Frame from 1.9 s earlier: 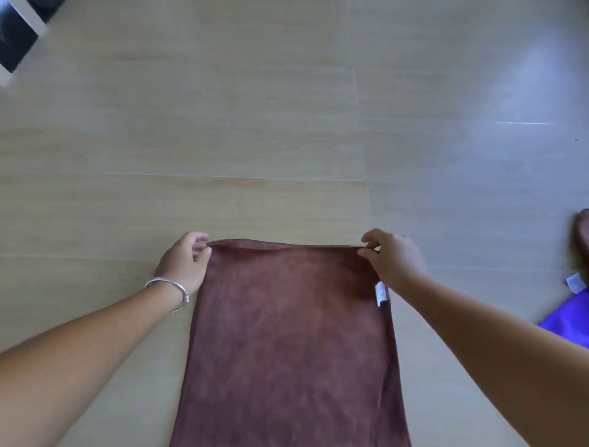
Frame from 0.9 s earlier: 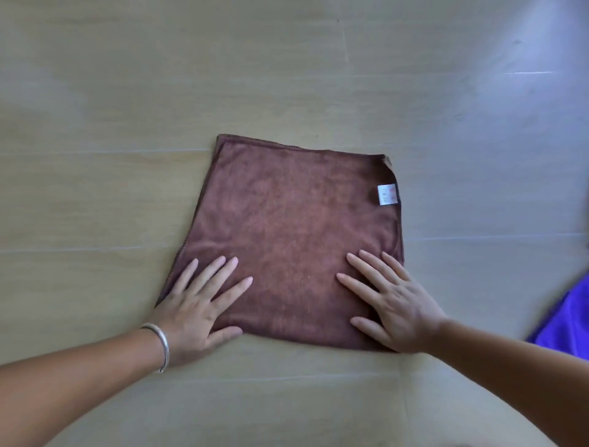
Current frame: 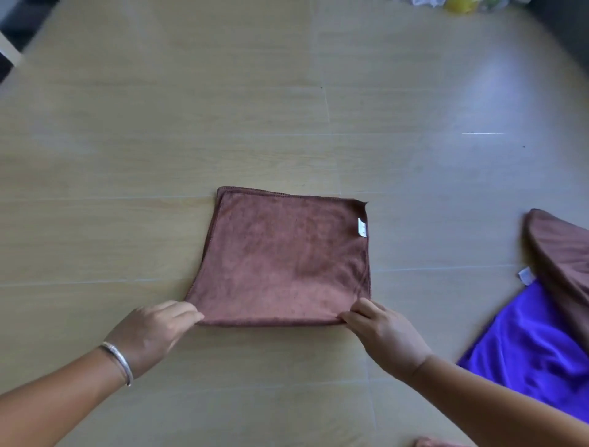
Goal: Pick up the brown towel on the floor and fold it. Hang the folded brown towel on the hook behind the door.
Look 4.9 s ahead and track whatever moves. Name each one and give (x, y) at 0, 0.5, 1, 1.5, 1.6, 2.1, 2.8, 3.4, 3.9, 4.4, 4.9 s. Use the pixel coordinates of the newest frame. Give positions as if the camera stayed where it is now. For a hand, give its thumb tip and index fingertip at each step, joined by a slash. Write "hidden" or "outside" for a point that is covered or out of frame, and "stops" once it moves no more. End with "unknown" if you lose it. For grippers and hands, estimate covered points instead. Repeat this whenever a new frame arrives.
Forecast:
brown towel: (285, 258) (280, 205) hidden hidden hidden hidden hidden hidden hidden hidden hidden
left hand: (185, 324)/(200, 321) outside unknown
right hand: (351, 327)/(347, 322) outside unknown

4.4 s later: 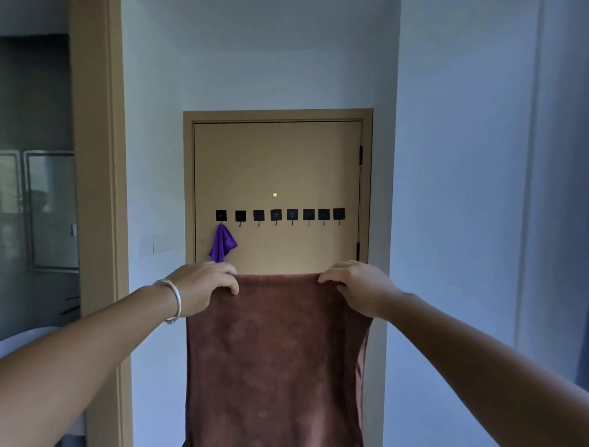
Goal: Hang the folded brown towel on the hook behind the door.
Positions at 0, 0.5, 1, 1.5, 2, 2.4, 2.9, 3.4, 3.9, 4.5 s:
brown towel: (276, 364) (276, 307) (254, 273) (235, 260) (230, 244) (235, 241) (236, 243) (235, 248) stops
left hand: (199, 281)/(236, 289) (223, 258)/(248, 261) (232, 247)/(236, 248) (214, 239)/(230, 239) (216, 226)/(230, 224) (224, 222)/(235, 218) (230, 230)/(236, 227) (233, 241)/(236, 238) (243, 226)/(243, 217) (278, 228)/(280, 216)
right hand: (342, 278)/(317, 277) (317, 257)/(302, 255) (279, 243)/(278, 243) (258, 235)/(250, 236) (250, 225)/(242, 222) (251, 219)/(245, 216) (250, 232)/(249, 229) (242, 239)/(242, 236) (257, 233)/(254, 230) (290, 230)/(293, 224)

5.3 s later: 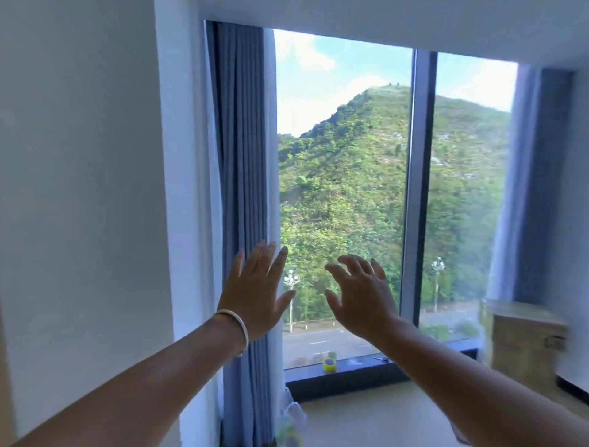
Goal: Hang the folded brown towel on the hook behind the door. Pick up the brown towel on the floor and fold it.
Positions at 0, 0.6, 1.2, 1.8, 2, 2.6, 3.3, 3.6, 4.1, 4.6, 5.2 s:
left hand: (289, 288)/(277, 244) outside outside outside outside outside outside outside outside outside (577, 309)/(559, 301)
right hand: (321, 293)/(323, 268) outside outside outside outside outside outside outside outside outside outside/(581, 297)

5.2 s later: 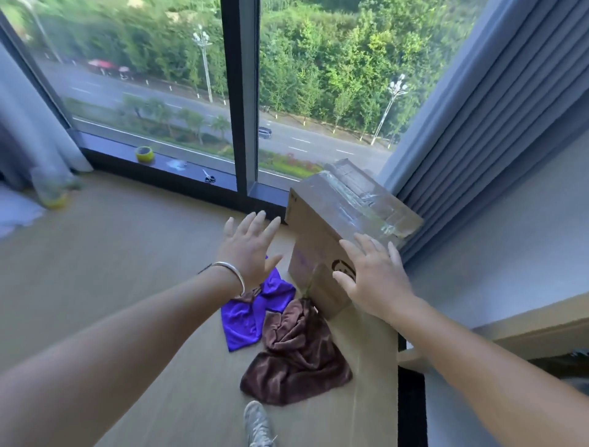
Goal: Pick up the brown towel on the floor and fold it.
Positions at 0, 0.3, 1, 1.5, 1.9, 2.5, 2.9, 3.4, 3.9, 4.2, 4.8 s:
brown towel: (289, 327) (289, 327) (289, 327) (285, 334) (282, 329) (262, 307) (254, 312) (258, 313) (257, 308) (252, 302) (241, 293)
left hand: (282, 250)/(277, 215) (247, 269)/(241, 242) (266, 330)/(259, 316) (276, 317)/(274, 308) (266, 304)/(270, 304) (234, 283)/(233, 289) (218, 299)/(216, 296) (264, 303)/(265, 296) (250, 291)/(253, 283) (239, 275)/(239, 274) (197, 275)/(198, 276)
right hand: (335, 268)/(343, 236) (294, 273)/(298, 249) (287, 331)/(285, 317) (283, 317)/(280, 308) (285, 311)/(284, 310) (271, 298)/(277, 301) (274, 307)/(276, 304) (274, 294)/(271, 294) (273, 290)/(276, 296) (273, 297)/(273, 296) (265, 279)/(264, 279)

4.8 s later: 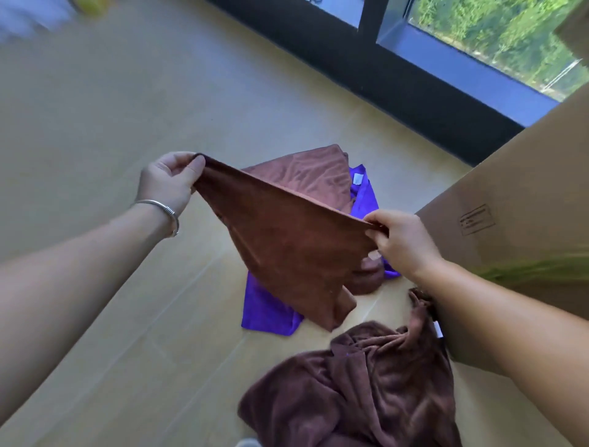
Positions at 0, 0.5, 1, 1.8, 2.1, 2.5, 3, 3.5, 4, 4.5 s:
brown towel: (294, 241) outside hidden outside outside (65, 378) (117, 345) (92, 316) (90, 319) outside
left hand: (201, 157)/(201, 158) outside unknown
right hand: (365, 230)/(362, 228) outside unknown

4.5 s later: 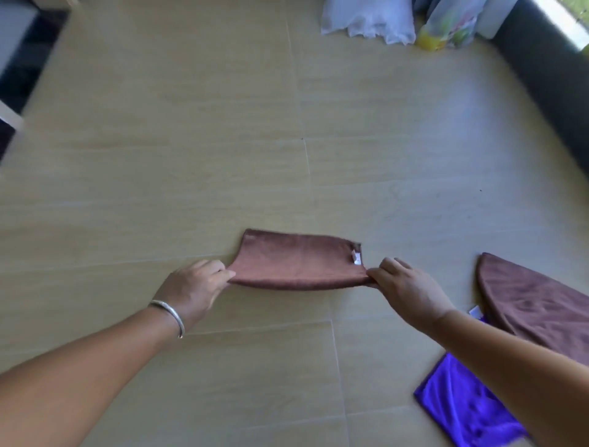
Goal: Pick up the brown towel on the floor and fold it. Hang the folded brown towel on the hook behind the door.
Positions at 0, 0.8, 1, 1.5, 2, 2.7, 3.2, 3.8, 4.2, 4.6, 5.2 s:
brown towel: (299, 263) hidden hidden hidden hidden hidden hidden hidden hidden hidden outside

